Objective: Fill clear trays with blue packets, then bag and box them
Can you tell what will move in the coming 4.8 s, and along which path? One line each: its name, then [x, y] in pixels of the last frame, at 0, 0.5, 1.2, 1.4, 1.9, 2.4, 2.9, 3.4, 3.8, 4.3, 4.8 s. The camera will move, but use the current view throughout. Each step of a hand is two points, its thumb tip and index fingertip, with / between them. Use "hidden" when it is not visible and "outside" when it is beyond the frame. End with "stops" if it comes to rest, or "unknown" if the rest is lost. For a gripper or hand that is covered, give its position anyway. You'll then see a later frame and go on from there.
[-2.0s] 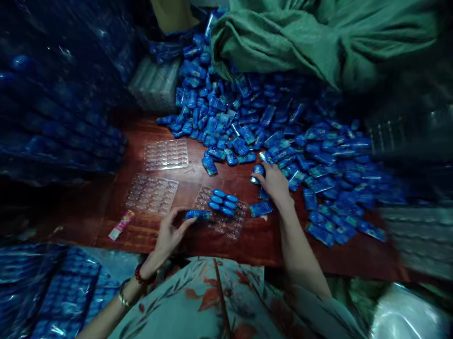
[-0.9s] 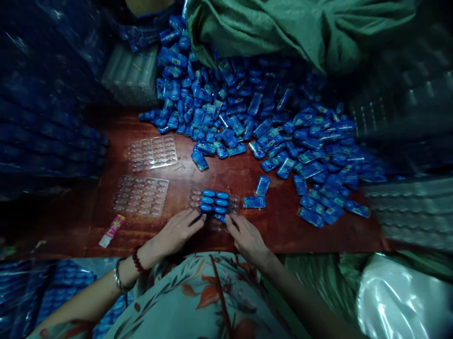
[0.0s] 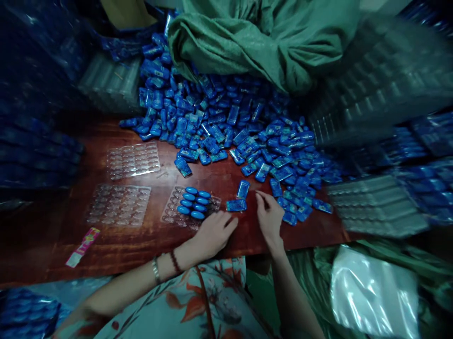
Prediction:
blue packet: hidden hidden hidden hidden [185, 177] [164, 222] [163, 227] [158, 224] [159, 185] [156, 183] [154, 181]
blue packet: hidden hidden hidden hidden hidden hidden [174, 172] [174, 172] [174, 172] [175, 170] [149, 213]
blue packet: hidden hidden hidden hidden hidden hidden [241, 171] [239, 204] [236, 189] [225, 183] [227, 222]
left hand: [227, 225]/[237, 217] [222, 216]/[226, 210] [246, 176]/[256, 173] [252, 173]/[256, 173] [189, 180]/[193, 174] [169, 226]/[168, 215] [169, 232]/[167, 220] [163, 227]/[161, 219] [162, 189]/[159, 184] [180, 173]/[174, 161] [150, 212]/[152, 208]
right hand: [258, 197]/[253, 192] [274, 180]/[270, 178] [273, 170]/[270, 170] [274, 156]/[270, 154] [249, 146]/[255, 135] [230, 157]/[232, 152] [234, 172]/[234, 166] [234, 206]/[238, 200] [232, 189]/[239, 185] [220, 184]/[224, 176] [229, 220]/[228, 213]

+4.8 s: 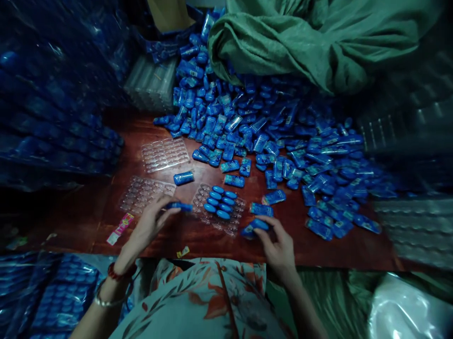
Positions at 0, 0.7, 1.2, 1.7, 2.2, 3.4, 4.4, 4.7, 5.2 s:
blue packet: [184, 177] [184, 177] [184, 175] [185, 182] [209, 229] [214, 220] stops
blue packet: [180, 206] [214, 219] [214, 212] stops
blue packet: [256, 226] [228, 223] [230, 214] stops
blue packet: [274, 197] [274, 197] [274, 197] [274, 198] [238, 179] [228, 221] stops
blue packet: hidden hidden hidden hidden hidden hidden hidden [205, 151] [191, 174]
left hand: [180, 205]/[182, 202] [210, 230]/[219, 227] [194, 193]/[195, 180] [179, 186]/[182, 181] [200, 234]/[206, 225] [206, 230]/[216, 226] [214, 150]/[207, 141] [206, 155]/[204, 148] [190, 173]/[190, 164]
right hand: [258, 224]/[256, 217] [231, 231]/[221, 225] [235, 221]/[226, 210] [279, 193]/[273, 190] [238, 180]/[243, 179] [226, 230]/[218, 224] [243, 166]/[251, 161] [243, 172]/[250, 175] [221, 164]/[208, 165]

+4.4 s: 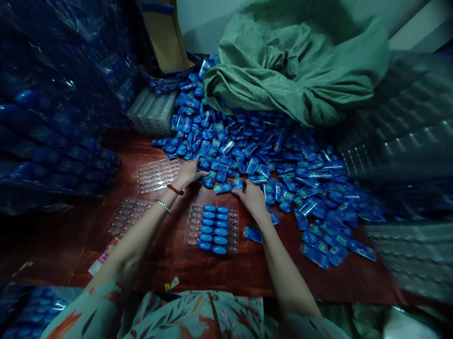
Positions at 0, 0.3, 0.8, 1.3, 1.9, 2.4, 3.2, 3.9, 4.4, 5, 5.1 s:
blue packet: hidden [198, 175] [184, 197] [181, 200] [189, 201] [187, 200] [187, 200] [187, 200] [187, 201] [170, 222] [175, 226]
blue packet: hidden hidden [191, 181] [191, 181] [191, 181] [195, 183] [189, 212] [196, 209] stops
blue packet: hidden hidden hidden [243, 188] [245, 209] [253, 208] [239, 214] [235, 212] [234, 217] stops
blue packet: hidden hidden hidden hidden [227, 195] [227, 195] [227, 195] [227, 195] [227, 195] [264, 212] [261, 228]
left hand: [208, 172]/[201, 163] [200, 178]/[198, 170] [183, 196]/[184, 186] [181, 205]/[181, 191] [185, 200]/[186, 194] [190, 184]/[193, 177] [183, 215]/[183, 209] [196, 213]/[201, 217] [185, 201]/[187, 191] [167, 221]/[171, 215] [170, 228]/[173, 217]
right hand: [235, 189]/[243, 183] [236, 195]/[243, 198] [214, 187]/[202, 188] [238, 191]/[241, 183] [249, 210]/[251, 202] [258, 212]/[262, 208] [244, 218]/[242, 212] [244, 218]/[230, 215] [238, 197]/[234, 196] [263, 212]/[270, 205] [264, 228]/[270, 220]

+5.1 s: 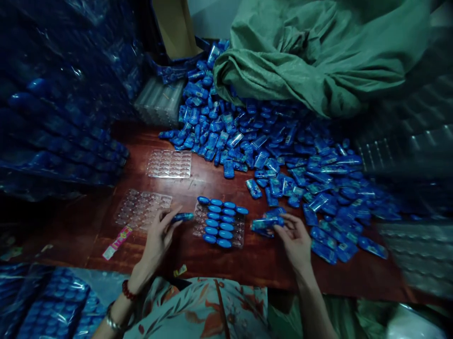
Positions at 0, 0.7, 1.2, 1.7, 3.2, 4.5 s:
blue packet: [183, 217] [200, 211] [201, 210] [201, 209] hidden hidden
blue packet: [270, 221] [243, 216] [246, 210] stops
blue packet: [229, 169] [229, 169] [229, 169] [221, 173] [198, 210] hidden
blue packet: [253, 188] [253, 188] [253, 188] [269, 197] [243, 214] [243, 214]
blue packet: [263, 227] [263, 227] [263, 227] [263, 227] [259, 225] [272, 241]
left hand: [179, 218]/[182, 208] [195, 216]/[207, 210] [210, 188]/[217, 181] [219, 179]/[226, 163] [192, 215]/[203, 204] [218, 216]/[230, 203]
right hand: [273, 221]/[278, 214] [246, 219]/[238, 214] [262, 201]/[261, 193] [267, 204]/[269, 194] [264, 229]/[259, 216] [277, 246]/[276, 236]

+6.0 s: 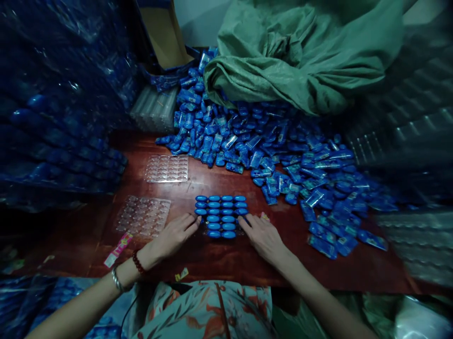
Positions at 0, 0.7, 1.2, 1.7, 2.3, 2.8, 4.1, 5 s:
blue packet: [200, 219] [203, 209] hidden hidden hidden hidden hidden hidden
blue packet: hidden hidden [268, 166] [186, 199] [197, 216] [200, 214] stops
blue packet: hidden [272, 193] [272, 190] [280, 231] [241, 228] [239, 225] stops
blue packet: hidden hidden hidden [263, 178] [263, 178] [263, 178] [264, 179] [171, 233]
blue packet: hidden hidden hidden [263, 200] [263, 200] [263, 200] [272, 223] [259, 248]
left hand: [190, 229]/[204, 221] [195, 209]/[208, 201] [258, 171]/[262, 170] [185, 208]/[183, 197] [194, 224]/[202, 217] [193, 223]/[204, 220] [262, 191]/[267, 176] [170, 232]/[170, 225]
right hand: [249, 223]/[238, 217] [250, 220]/[247, 208] [269, 193]/[272, 184] [275, 234]/[277, 228] [251, 235]/[239, 227] [247, 233]/[235, 230] [266, 217]/[277, 216] [259, 241]/[258, 237]

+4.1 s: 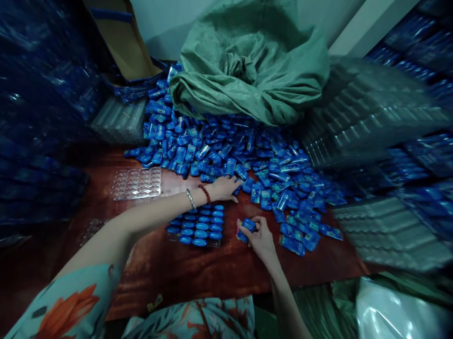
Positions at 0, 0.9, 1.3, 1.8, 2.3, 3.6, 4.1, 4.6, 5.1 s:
clear plastic tray: [198, 227] [198, 227] [198, 227] [198, 227] [197, 224] [202, 218] [67, 160] outside outside
clear plastic tray: [94, 233] [94, 233] [94, 233] [94, 233] [94, 233] [94, 233] [94, 233] [94, 233] [94, 251]
blue packet: [237, 186] [138, 258] [153, 263] [168, 242] [172, 236] hidden hidden hidden hidden
blue packet: [246, 230] [235, 258] [227, 264] [221, 243] [220, 242] hidden hidden hidden hidden
left hand: [236, 198]/[239, 183] [135, 258]/[138, 248] [148, 273]/[153, 258] [158, 249]/[167, 236] [159, 249]/[174, 236] [175, 232]/[173, 214] unknown
right hand: [240, 224]/[251, 222] [234, 251]/[234, 246] [229, 268]/[229, 255] [225, 248]/[222, 239] [228, 248]/[222, 238] unknown

